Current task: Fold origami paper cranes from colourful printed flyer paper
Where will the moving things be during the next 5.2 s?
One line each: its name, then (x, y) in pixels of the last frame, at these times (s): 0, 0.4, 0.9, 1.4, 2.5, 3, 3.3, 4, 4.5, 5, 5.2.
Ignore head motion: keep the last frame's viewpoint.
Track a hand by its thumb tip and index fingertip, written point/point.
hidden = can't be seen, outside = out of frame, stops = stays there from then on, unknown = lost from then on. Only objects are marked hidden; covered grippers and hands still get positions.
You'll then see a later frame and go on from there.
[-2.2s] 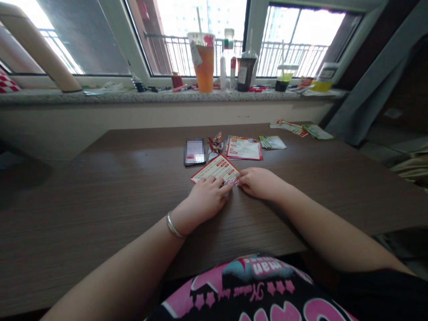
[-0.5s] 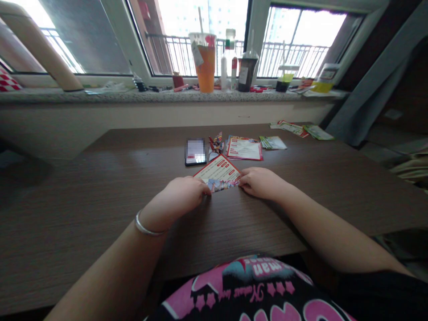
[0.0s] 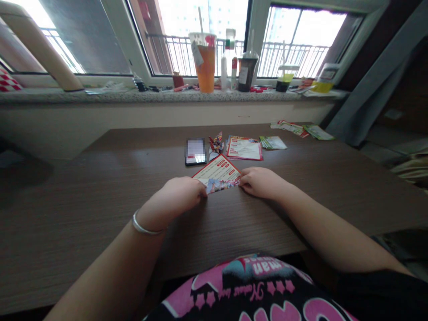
colourful printed flyer sheet with red border: (219, 174) (219, 174) (221, 174) (224, 174) (230, 182) (233, 181) (232, 179) (235, 180) (239, 179) stops
right hand: (243, 186)/(242, 189) (248, 184)/(246, 188) (255, 182)/(254, 184) (248, 171)/(242, 169) (237, 199)/(230, 191) (242, 202)/(230, 189) (242, 194)/(232, 192) (240, 186)/(242, 190) (242, 181)/(247, 182) (245, 177)/(248, 178) (247, 177)/(249, 178)

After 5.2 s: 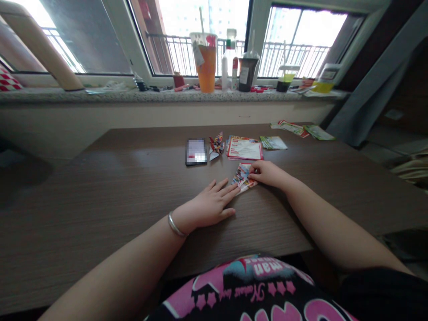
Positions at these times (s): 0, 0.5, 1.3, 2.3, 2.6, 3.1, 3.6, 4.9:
left hand: (236, 212)/(242, 191) (236, 215)/(243, 188) (236, 216)/(244, 192) (230, 205)/(237, 198) (231, 203)/(236, 199) (230, 202)/(233, 202) (228, 200)/(230, 204) (229, 196)/(234, 192)
right hand: (249, 177)/(251, 178) (251, 173)/(254, 176) (244, 178)/(243, 178) (240, 185)/(242, 185) (239, 186)/(241, 185) (239, 186)/(241, 184) (239, 186)/(242, 185) (237, 182)/(240, 183)

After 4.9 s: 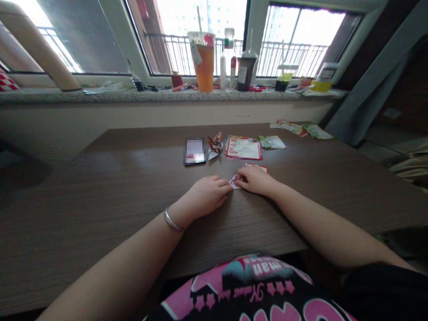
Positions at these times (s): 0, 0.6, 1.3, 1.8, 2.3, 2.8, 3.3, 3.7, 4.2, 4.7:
colourful printed flyer sheet with red border: (237, 180) (236, 180) (235, 181) (234, 181) (231, 182) (229, 175) stops
left hand: (227, 196)/(233, 192) (223, 195)/(227, 194) (218, 195)/(221, 196) (212, 195)/(215, 197) (224, 192)/(227, 188) (230, 198)/(228, 191) (232, 200)/(231, 183) (232, 199)/(235, 184) stops
right hand: (236, 182)/(239, 182) (236, 182)/(238, 182) (236, 183)/(238, 183) (236, 183)/(239, 183) (231, 188)/(233, 186) (231, 183)/(230, 159) (233, 179)/(232, 160) (235, 178)/(234, 163) (236, 173)/(236, 164) (236, 177)/(237, 163)

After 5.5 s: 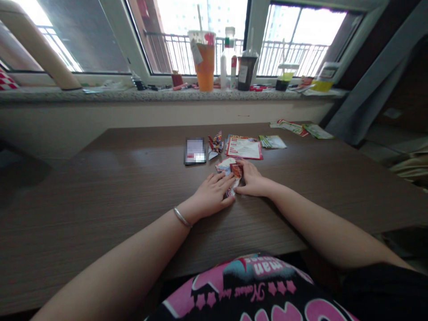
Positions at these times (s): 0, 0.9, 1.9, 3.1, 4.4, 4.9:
left hand: (234, 197)/(237, 179) (235, 197)/(239, 181) (234, 199)/(239, 182) (232, 197)/(237, 189) (214, 207)/(225, 214) (226, 205)/(227, 182)
right hand: (234, 189)/(234, 161) (237, 173)/(241, 158) (245, 168)/(245, 156) (233, 180)/(232, 163) (238, 180)/(233, 163) (231, 191)/(231, 164)

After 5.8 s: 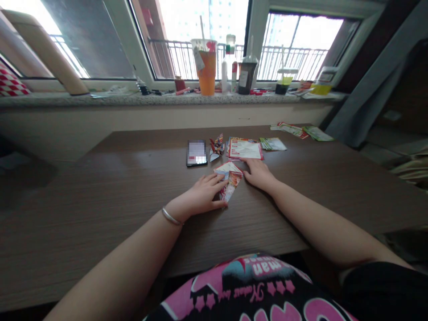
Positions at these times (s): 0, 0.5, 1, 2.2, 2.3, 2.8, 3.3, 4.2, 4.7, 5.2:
left hand: (227, 205)/(230, 182) (227, 208)/(228, 183) (228, 203)/(228, 181) (226, 189)/(225, 186) (225, 185)/(222, 187) (221, 191)/(230, 187) (216, 189)/(216, 187) (201, 186)/(204, 185) (216, 180)/(204, 181) (213, 180)/(205, 179)
right hand: (244, 171)/(240, 160) (235, 180)/(231, 172) (240, 167)/(236, 171) (240, 189)/(233, 178) (240, 189)/(233, 179) (241, 189)/(231, 184) (246, 191)/(238, 185) (249, 181)/(243, 185) (248, 178)/(249, 182) (242, 180)/(247, 177)

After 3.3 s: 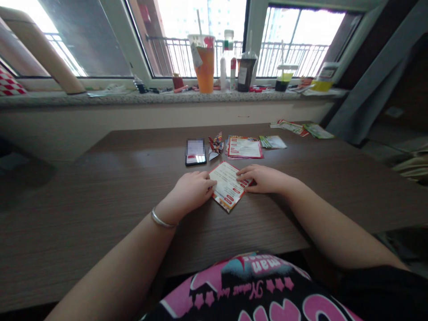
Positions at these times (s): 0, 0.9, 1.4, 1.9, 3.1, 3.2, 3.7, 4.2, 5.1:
colourful printed flyer sheet with red border: (227, 185) (223, 181) (227, 174) stops
left hand: (214, 189)/(215, 187) (199, 186)/(202, 185) (214, 179)/(202, 180) (211, 179)/(203, 179) (220, 186)/(222, 188) (220, 187)/(221, 189) (218, 193)/(223, 193) (219, 197)/(225, 194) (223, 201)/(221, 198)
right hand: (244, 191)/(237, 185) (248, 180)/(242, 184) (247, 177)/(248, 181) (241, 179)/(246, 176) (243, 180)/(241, 182) (243, 184)/(241, 185) (238, 192)/(234, 192) (236, 195)/(235, 197) (234, 192)/(234, 194)

